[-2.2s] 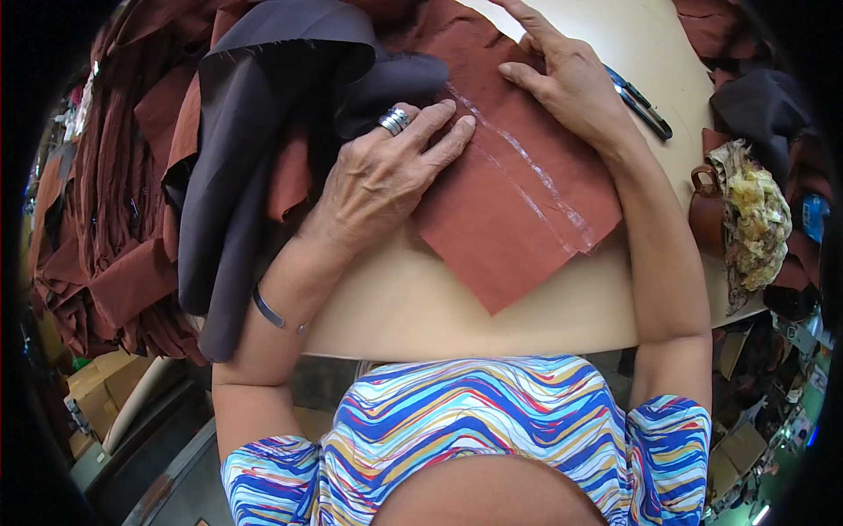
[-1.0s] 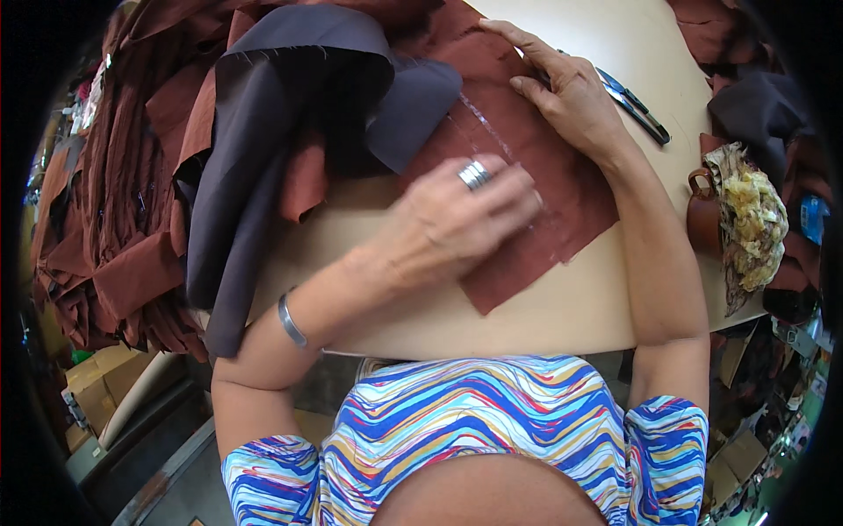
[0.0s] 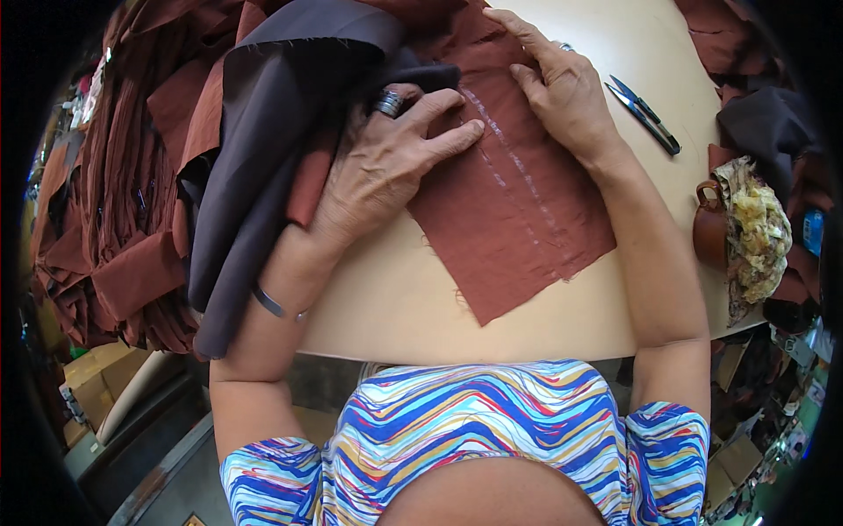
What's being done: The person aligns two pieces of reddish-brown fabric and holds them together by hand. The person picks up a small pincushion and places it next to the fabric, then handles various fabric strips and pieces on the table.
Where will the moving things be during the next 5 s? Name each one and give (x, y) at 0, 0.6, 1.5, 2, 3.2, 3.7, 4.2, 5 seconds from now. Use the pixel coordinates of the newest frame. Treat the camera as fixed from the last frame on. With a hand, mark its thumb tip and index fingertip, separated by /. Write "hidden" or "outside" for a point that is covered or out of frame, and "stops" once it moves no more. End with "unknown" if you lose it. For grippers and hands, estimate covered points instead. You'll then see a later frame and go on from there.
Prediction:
reddish-brown fabric assembly with dark lining and zipper: (402, 118) (386, 112) (389, 115) (390, 119) (395, 107) (397, 95) (393, 112) (400, 154)
left hand: (416, 139)/(471, 118) (395, 74)/(398, 65) (407, 83)/(404, 53) (397, 67)/(387, 46) (385, 57)/(380, 48) (387, 57)/(395, 24) (438, 126)/(446, 87) (436, 156)/(449, 151)
right hand: (525, 58)/outside (488, 143)/(447, 121) (487, 136)/(457, 109) (484, 136)/(455, 116) (469, 131)/(444, 111) (505, 182)/(479, 149) (566, 272)/(540, 245) (508, 13)/outside

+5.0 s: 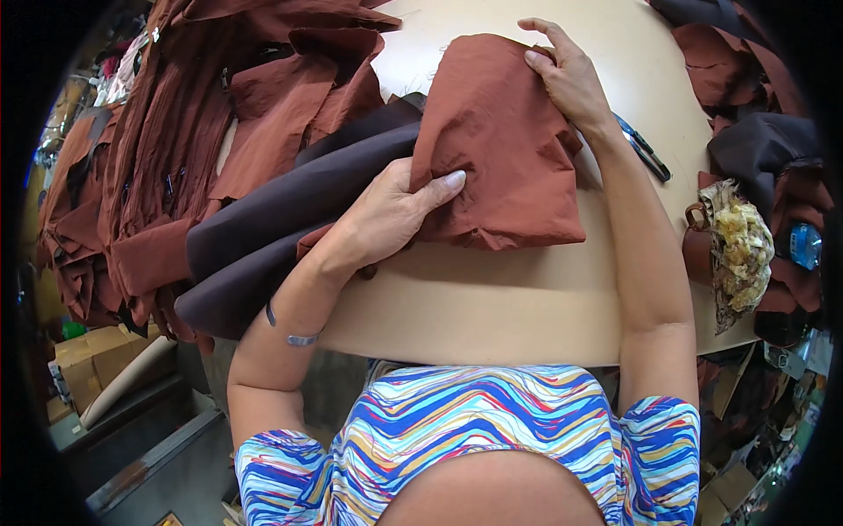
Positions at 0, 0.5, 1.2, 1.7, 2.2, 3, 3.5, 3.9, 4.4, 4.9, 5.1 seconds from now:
reddish-brown fabric assembly with dark lining and zipper: (428, 171) (434, 175) (448, 166) (394, 156) (371, 33) (403, 31) outside (371, 128) (256, 70) (181, 45) (181, 45)
left hand: (465, 173)/(473, 171) (485, 232)/(478, 195) (464, 223)/(465, 183) (339, 211)/(350, 174) unknown
right hand: (528, 52)/(522, 25) (541, 52)/(533, 22) (585, 33)/(587, 1) (499, 147)/(436, 94) (621, 44)/outside (566, 134)/(535, 47) (685, 69)/outside (670, 4)/outside unknown

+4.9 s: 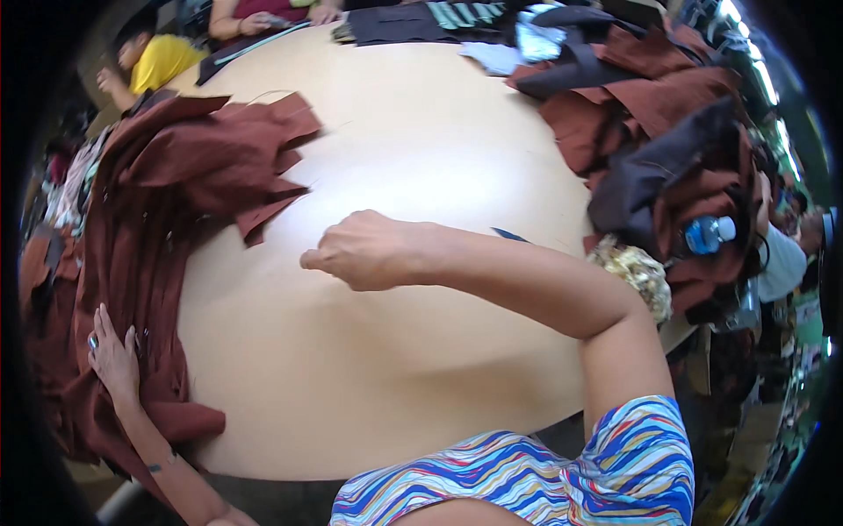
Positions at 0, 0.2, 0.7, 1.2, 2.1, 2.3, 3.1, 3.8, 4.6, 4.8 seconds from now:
large reddish-brown fabric panel with dark lining: (626, 112) (626, 112) (626, 112) (642, 113) (633, 121) (652, 112) (361, 309) (341, 318) stops
crumpled brown and charcoal fabric piece: (652, 171) (652, 171) (652, 171) (652, 171) (652, 171) (652, 171) (652, 171) (534, 175) (545, 131) (529, 117)
left hand: (125, 326)/(105, 299) (209, 324)/(200, 281) (286, 316)/(288, 286) (285, 318)/(288, 288) (275, 321)/(281, 290) (281, 318)/(287, 287) (299, 344)/(294, 299) (273, 344)/(263, 303) (271, 347)/(268, 316) (270, 348)/(269, 318)
right hand: (342, 261)/(320, 262) (495, 154)/(467, 132) (659, 83)/(649, 58) (674, 104)/(668, 84) (626, 101)/(628, 78) (675, 78)/(673, 67) (400, 407)/(346, 370) (494, 198)/(493, 150) (539, 132)/(548, 94) (511, 103)/(507, 66)

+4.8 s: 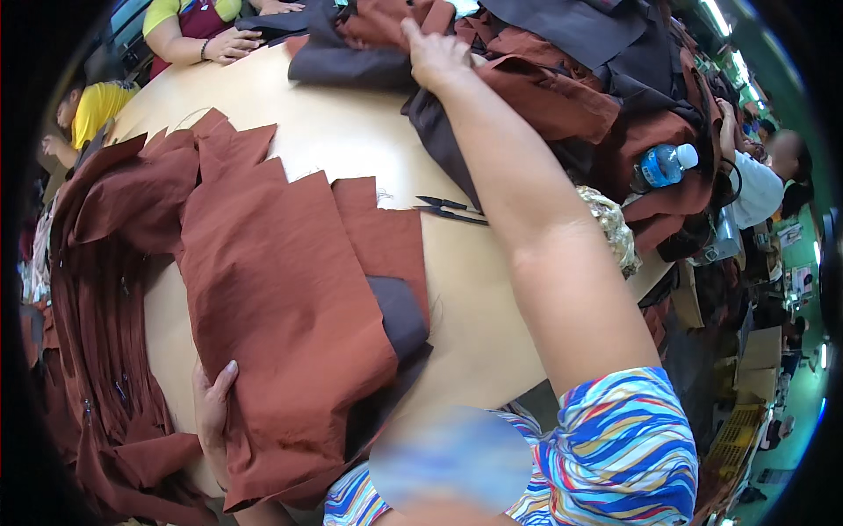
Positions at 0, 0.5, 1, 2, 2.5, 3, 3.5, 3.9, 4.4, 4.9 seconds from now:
large reddish-brown fabric panel with dark lining: (296, 322) (290, 327) (286, 327) (284, 332) (292, 326) (303, 339) (327, 327) (295, 352) (275, 316) (283, 380)
crumpled brown and charcoal fabric piece: (421, 72) (435, 124) stops
folded reddish-brown fabric piece: (692, 105) (695, 90) (709, 80) (515, 51) (487, 36) (493, 92) stops
left hand: (229, 367)/(224, 338) (227, 367)/(221, 338) (227, 368)/(222, 340) (228, 369)/(222, 341) (236, 361)/(223, 325) (244, 383)/(220, 344) (243, 331)/(226, 299) (313, 425)/(259, 385) (323, 362)/(332, 342) (341, 507)/(325, 475)
right hand: (417, 65)/(408, 29) (679, 93)/(694, 56) (720, 101)/(736, 89) (446, 74)/(401, 46) (480, 61)/(442, 43) (408, 321)/(341, 279) (392, 372)/(327, 387) (337, 275)/(254, 255) (189, 436)/(180, 424) (435, 315)/(400, 255)

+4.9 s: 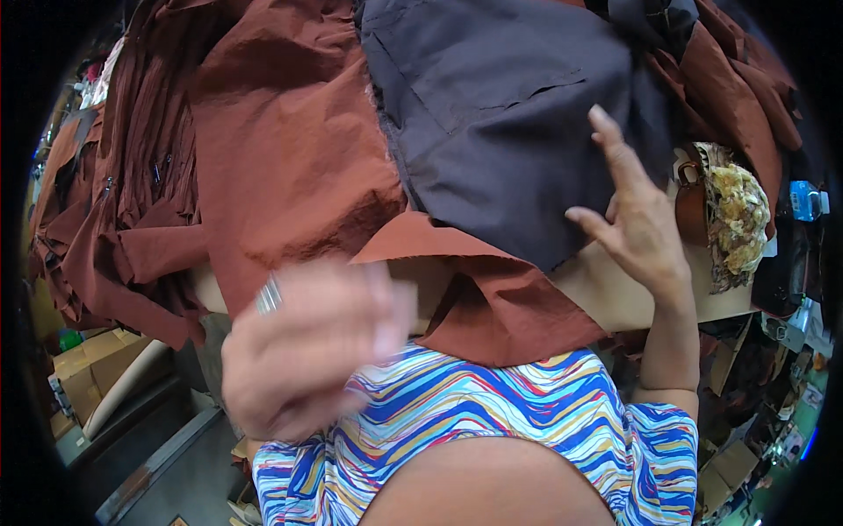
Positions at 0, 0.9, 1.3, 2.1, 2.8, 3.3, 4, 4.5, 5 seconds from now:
large reddish-brown fabric panel with dark lining: (415, 151) (407, 161) (414, 153) (437, 144) (451, 152) (438, 154) (423, 122) stops
left hand: (387, 369)/(407, 309) (438, 270)/(459, 236) (427, 240)/(463, 219) (460, 144)/(496, 130) (408, 110)/(431, 91) (492, 163)/(508, 124) (478, 103)/(485, 88) stops
right hand: (583, 196)/(592, 110) (574, 163)/(578, 84) (587, 84)/(567, 26) (595, 312)/(553, 254) (679, 303)/(688, 260) (595, 246)/(610, 166) (594, 207)/(582, 154) stops

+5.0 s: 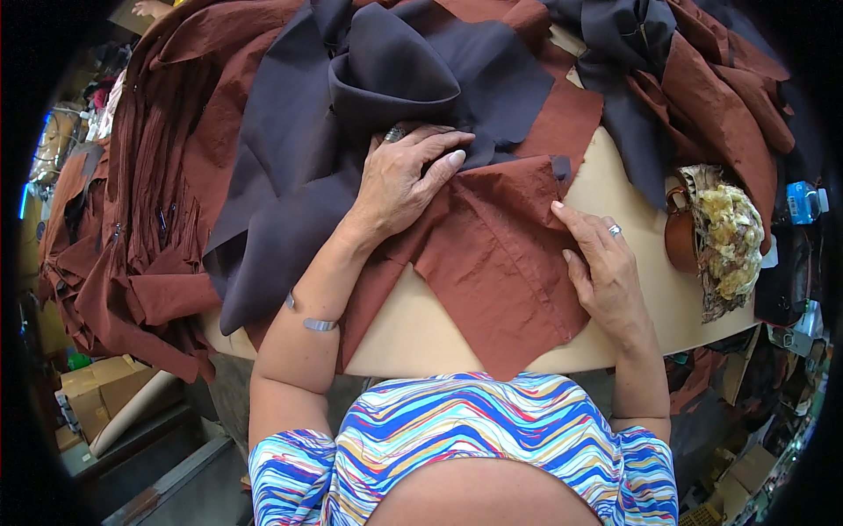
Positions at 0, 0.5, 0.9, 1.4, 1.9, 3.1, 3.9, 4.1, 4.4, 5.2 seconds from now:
large reddish-brown fabric panel with dark lining: (402, 181) (404, 186) (422, 180) (443, 170) (447, 165) (453, 164) (458, 160) (457, 162) (443, 171) (423, 186)
lumpy yellowish pincushion-like pad: (723, 238) (723, 238) (723, 238) (725, 232) (740, 214) (730, 188) stops
left hand: (454, 156)/(460, 138) (432, 158)/(470, 125) (472, 148)/(473, 132) (509, 153)/(521, 141) (507, 157)/(516, 145) (509, 155)/(516, 144) (509, 156)/(516, 142) (508, 154)/(513, 140) (511, 143)/(499, 124) (484, 135)/(467, 118)
right hand: (574, 251)/(560, 202) (573, 269)/(579, 206) (584, 287)/(587, 240) (740, 238)/(771, 202) (756, 208)/(762, 183) (643, 297)/(658, 269) (677, 268)/(704, 239) (685, 275)/(711, 252) (678, 292)/(694, 270) (524, 215)/(505, 176)

